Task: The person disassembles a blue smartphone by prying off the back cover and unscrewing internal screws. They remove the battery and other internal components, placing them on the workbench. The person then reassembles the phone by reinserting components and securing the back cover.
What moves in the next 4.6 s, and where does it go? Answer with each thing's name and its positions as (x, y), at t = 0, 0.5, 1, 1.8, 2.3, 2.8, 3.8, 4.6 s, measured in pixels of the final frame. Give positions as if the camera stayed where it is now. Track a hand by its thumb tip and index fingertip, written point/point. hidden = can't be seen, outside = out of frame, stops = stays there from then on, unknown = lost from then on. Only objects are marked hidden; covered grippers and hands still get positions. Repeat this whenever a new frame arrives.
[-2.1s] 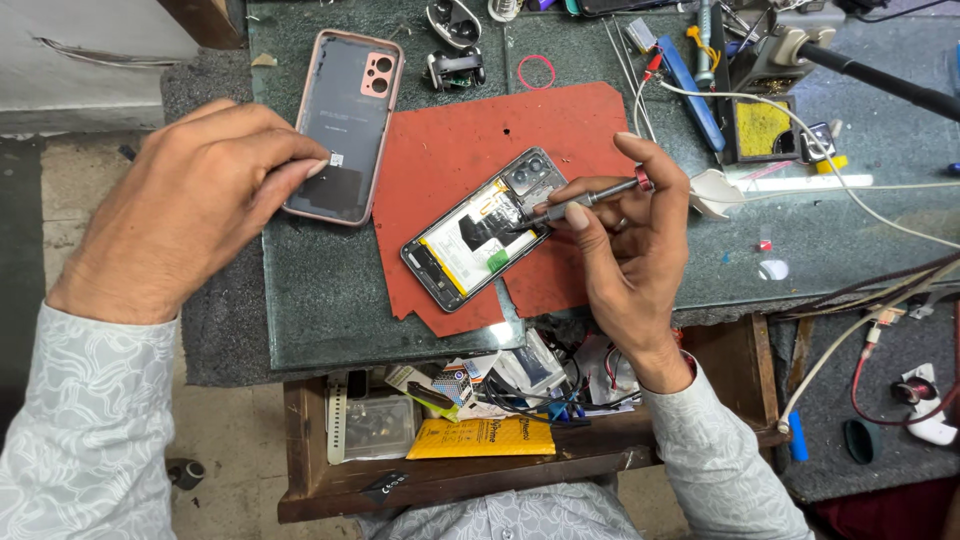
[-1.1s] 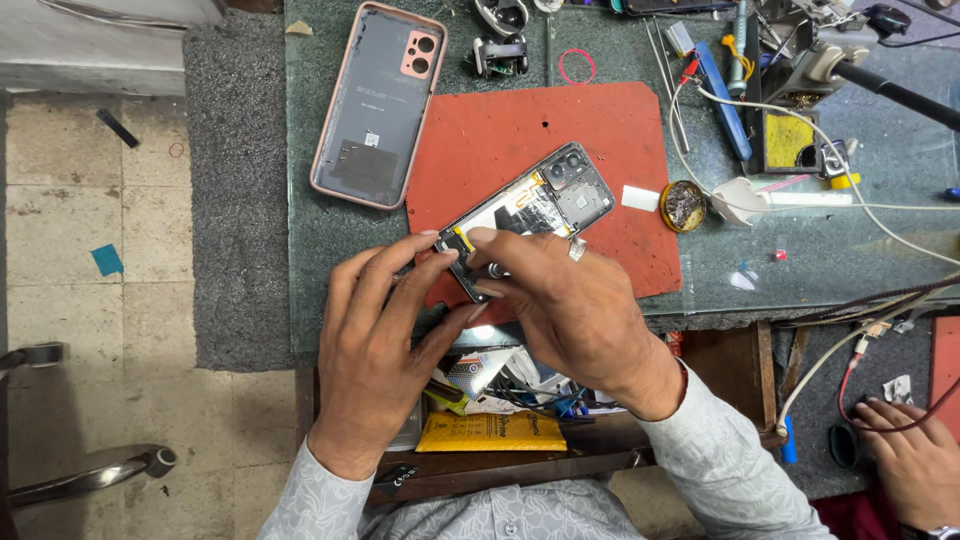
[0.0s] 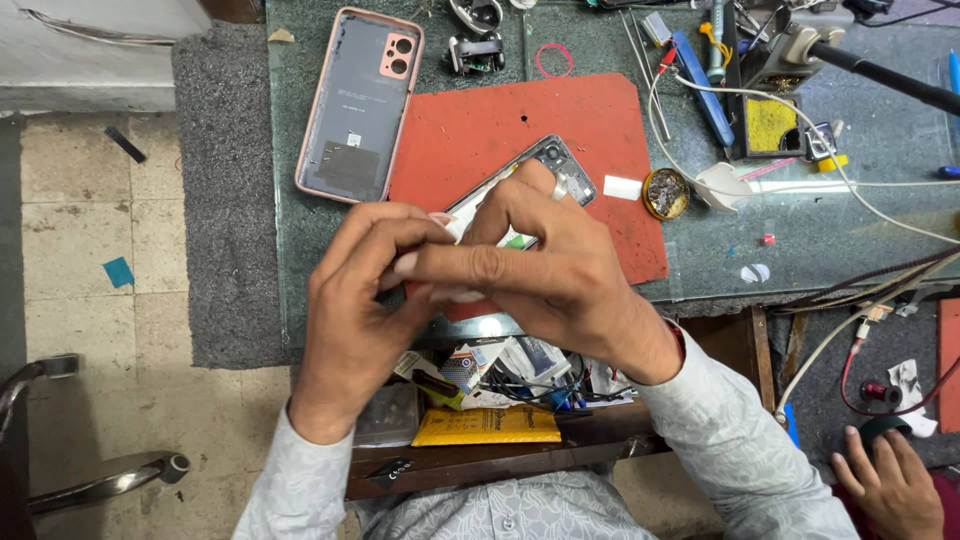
precision screwdriver with red cap: (452, 277) (449, 267) (446, 257) (506, 246) (502, 265) hidden hidden hidden
left hand: (443, 284)/(434, 247) (431, 277)/(448, 242) (458, 276)/(427, 223) (438, 289)/(434, 266) (423, 283)/(437, 260) (413, 294)/(438, 257) (413, 283)/(437, 254) (413, 282)/(436, 261)
right hand: (445, 308)/(402, 254) (458, 296)/(411, 241) (469, 276)/(424, 209) (512, 260)/(501, 194) (510, 277)/(493, 225) (489, 293)/(478, 251) (489, 289)/(485, 242) (493, 290)/(487, 244)

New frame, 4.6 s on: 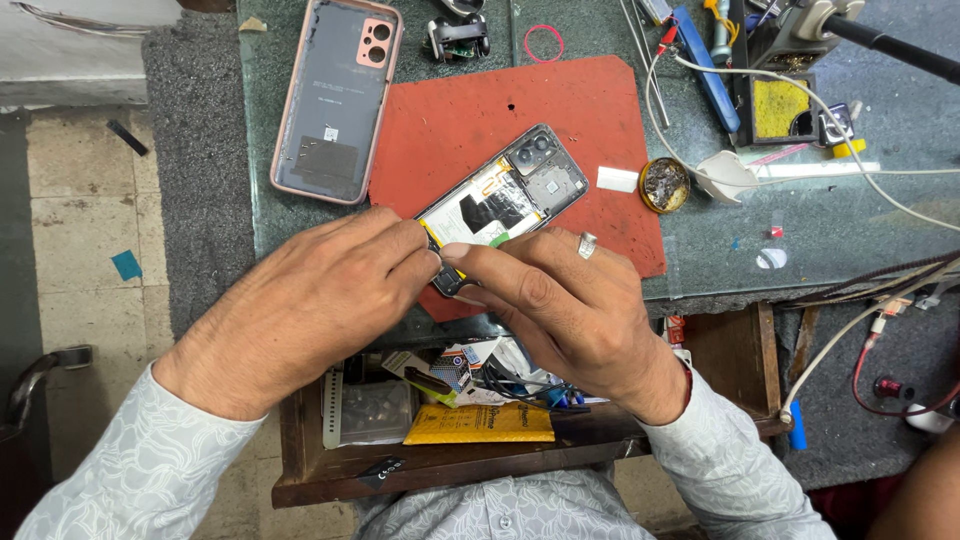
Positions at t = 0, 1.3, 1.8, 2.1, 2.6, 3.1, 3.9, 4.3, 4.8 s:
precision screwdriver with red cap: hidden hidden hidden (442, 262) (452, 271) (493, 271) hidden hidden hidden
left hand: (395, 286)/(419, 264) (311, 166)/(300, 150) (315, 149)/(302, 140) (395, 252)/(396, 223) (455, 298)/(448, 251) (461, 310)/(453, 274) (445, 319)/(440, 276) (449, 312)/(448, 297) (444, 296)/(444, 280)
right hand: (475, 296)/(463, 251) (485, 309)/(436, 275) (456, 317)/(428, 287) (497, 292)/(442, 259) (498, 287)/(445, 237) (500, 283)/(478, 227) (455, 306)/(418, 275) (461, 332)/(413, 291) (450, 344)/(399, 309)

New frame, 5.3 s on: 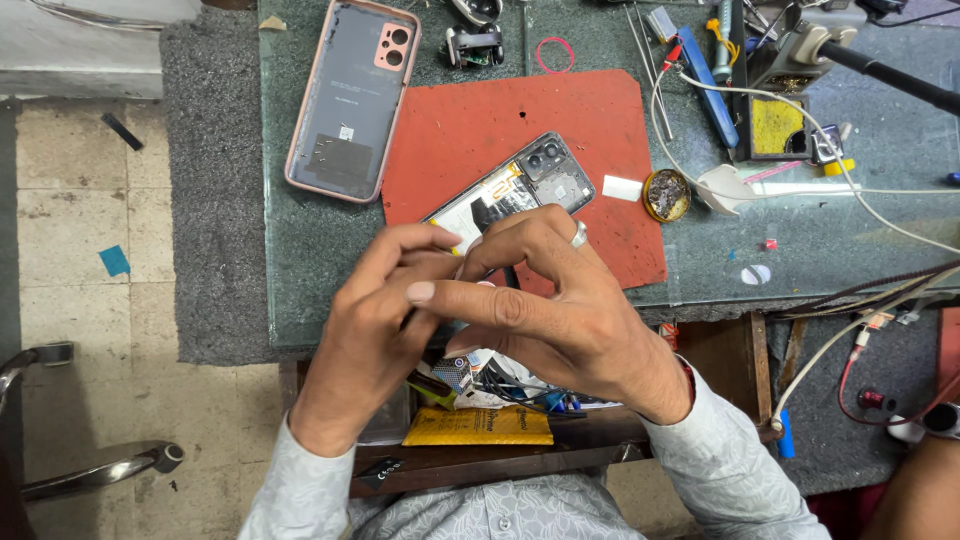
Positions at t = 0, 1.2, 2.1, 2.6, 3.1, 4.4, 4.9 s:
precision screwdriver with red cap: hidden (496, 253) (447, 247) (418, 243) hidden (451, 245) (467, 232)
left hand: (449, 298)/(457, 260) (436, 270)/(431, 253) (366, 246)/(384, 203) (428, 257)/(417, 226) (427, 258)/(410, 218) (457, 282)/(417, 222) (423, 247)/(412, 232)
right hand: (451, 350)/(424, 294) (497, 262)/(500, 196) (431, 264)/(395, 203) (468, 271)/(369, 197) (438, 282)/(368, 219) (465, 257)/(421, 202) (474, 237)/(458, 178)

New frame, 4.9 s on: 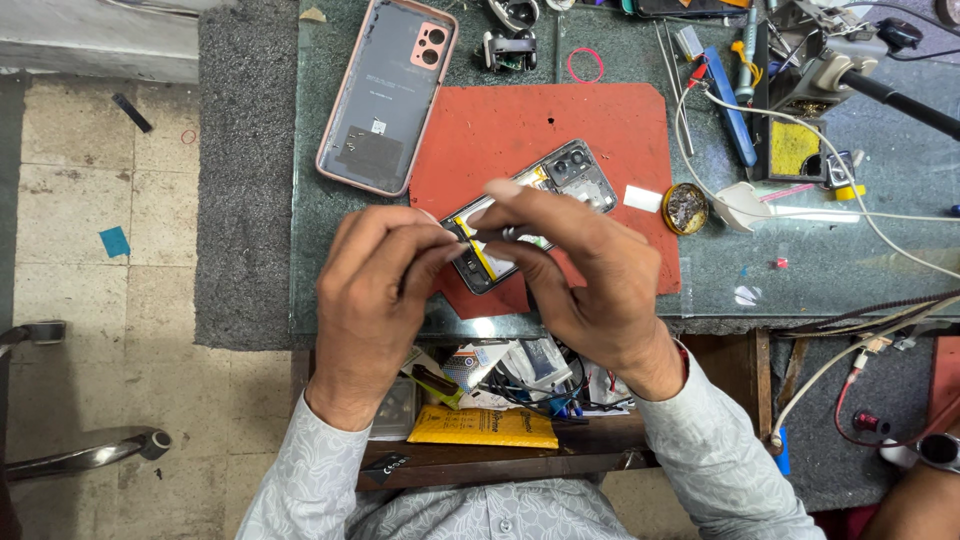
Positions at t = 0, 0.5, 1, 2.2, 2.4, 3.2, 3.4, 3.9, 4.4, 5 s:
precision screwdriver with red cap: (507, 234) (491, 202) (459, 215) (456, 221) (460, 219) (489, 208) (502, 201) (474, 187) (391, 151) (422, 131)
left hand: (451, 246)/(442, 231) (368, 187)/(362, 162) (445, 236)/(453, 196) (447, 236)/(431, 193) (441, 239)/(437, 202) (458, 243)/(437, 200) (436, 223)/(427, 205) (319, 148)/(326, 112) (280, 142)/(284, 100) (359, 170)/(347, 137)
right hand: (508, 239)/(508, 180) (492, 216)/(478, 143) (468, 207)/(425, 150) (468, 244)/(432, 171) (474, 245)/(436, 175) (486, 229)/(478, 153) (497, 216)/(510, 136) (466, 199)/(479, 135) (383, 169)/(389, 126) (410, 141)/(435, 108)

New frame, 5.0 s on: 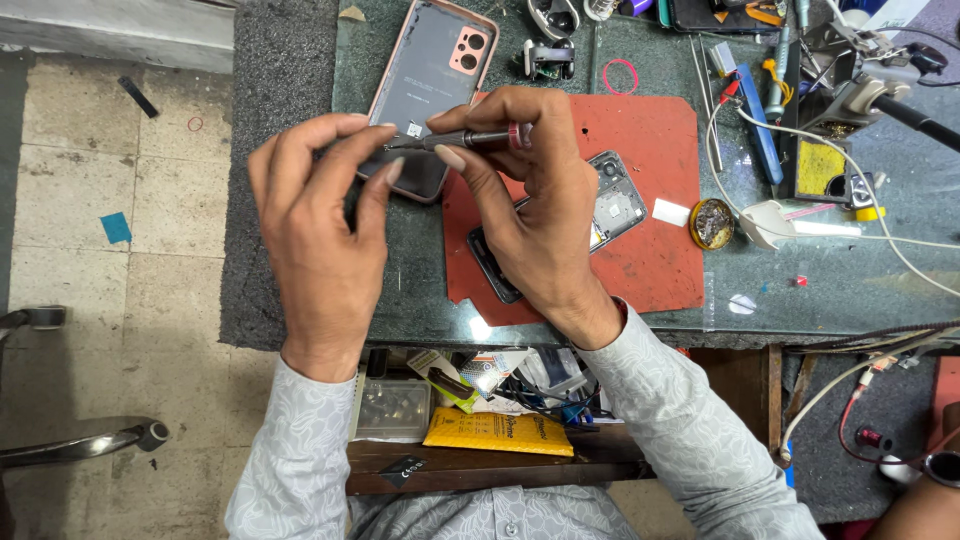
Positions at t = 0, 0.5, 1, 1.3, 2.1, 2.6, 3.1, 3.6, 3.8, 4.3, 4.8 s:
precision screwdriver with red cap: (465, 138) (472, 149) (476, 140) (480, 143) (532, 212) (495, 220) (483, 225) hidden hidden hidden (483, 232)
left hand: (393, 173)/(385, 140) (373, 137)/(380, 114) (407, 155)/(395, 120) (405, 154)/(397, 144) (454, 254)/(463, 214) (463, 267)/(461, 229) (458, 249)/(461, 216) (455, 250)/(461, 219) (477, 248)/(457, 217) (466, 245)/(463, 210) (491, 251)/(456, 195)
right hand: (451, 148)/(481, 117) (450, 160)/(483, 117) (456, 149)/(492, 115) (463, 149)/(500, 114) (530, 225)/(545, 162) (484, 240)/(486, 180) (490, 246)/(444, 183) (479, 250)/(456, 189) (488, 247)/(454, 193) (484, 251)/(455, 189) (478, 260)/(453, 176)

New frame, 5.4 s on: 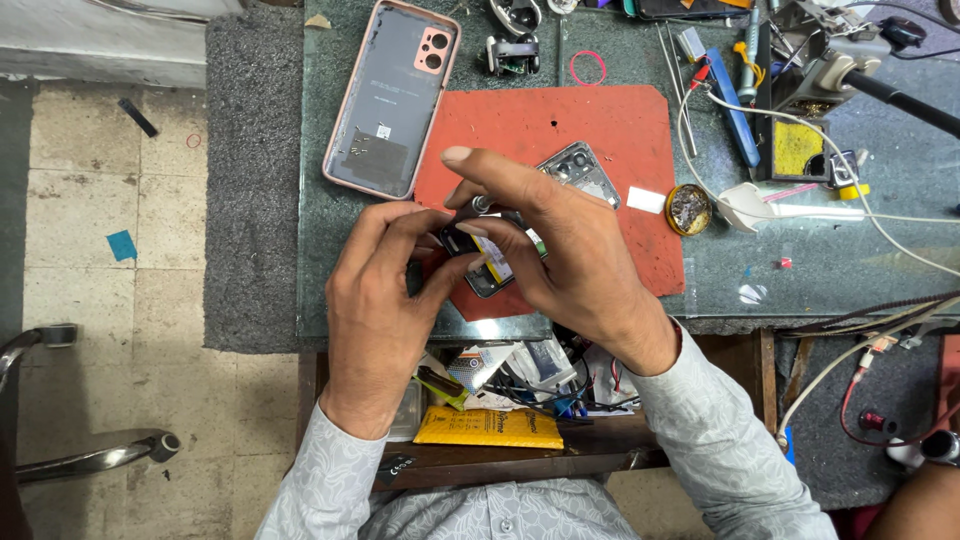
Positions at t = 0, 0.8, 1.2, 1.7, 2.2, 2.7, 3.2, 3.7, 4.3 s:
opened blue smartphone: (528, 220) (536, 216) (536, 216) (536, 216) (537, 216) (539, 222) (539, 216) (536, 195) (542, 204)
precision screwdriver with red cap: (480, 204) (536, 272) (533, 275) (529, 277) (516, 285) (540, 284) (592, 278) (633, 195) (663, 147)
left hand: (475, 261)/(446, 219) (426, 238)/(429, 226) (382, 174)/(373, 183) (348, 145)/(357, 137) (464, 302)/(492, 260) (513, 303)/(498, 252) (501, 307)/(487, 272) (484, 259)/(469, 218) (440, 195)/(439, 159)
right hand: (481, 226)/(461, 154) (529, 287)/(532, 236) (524, 292)/(528, 237) (508, 296)/(523, 234) (541, 301)/(501, 255) (540, 298)/(488, 268) (608, 254)/(612, 212) (604, 210)/(610, 152) (611, 160)/(609, 167)

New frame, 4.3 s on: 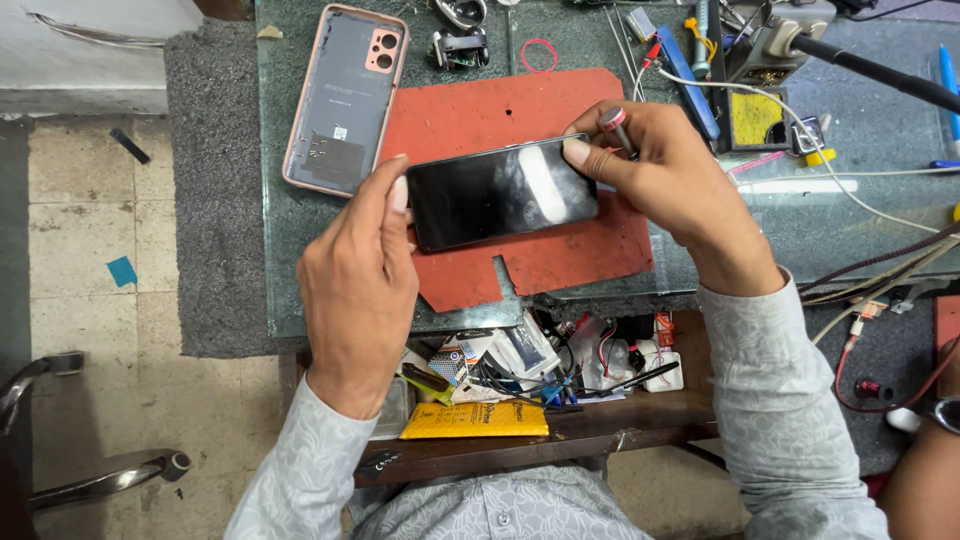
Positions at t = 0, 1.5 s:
opened blue smartphone: (501, 195) (464, 204)
precision screwdriver with red cap: (619, 132) (648, 189)
left hand: (398, 193)/(397, 158) (409, 148)/(505, 152)
right hand: (569, 149)/(570, 155) (605, 178)/(612, 162)

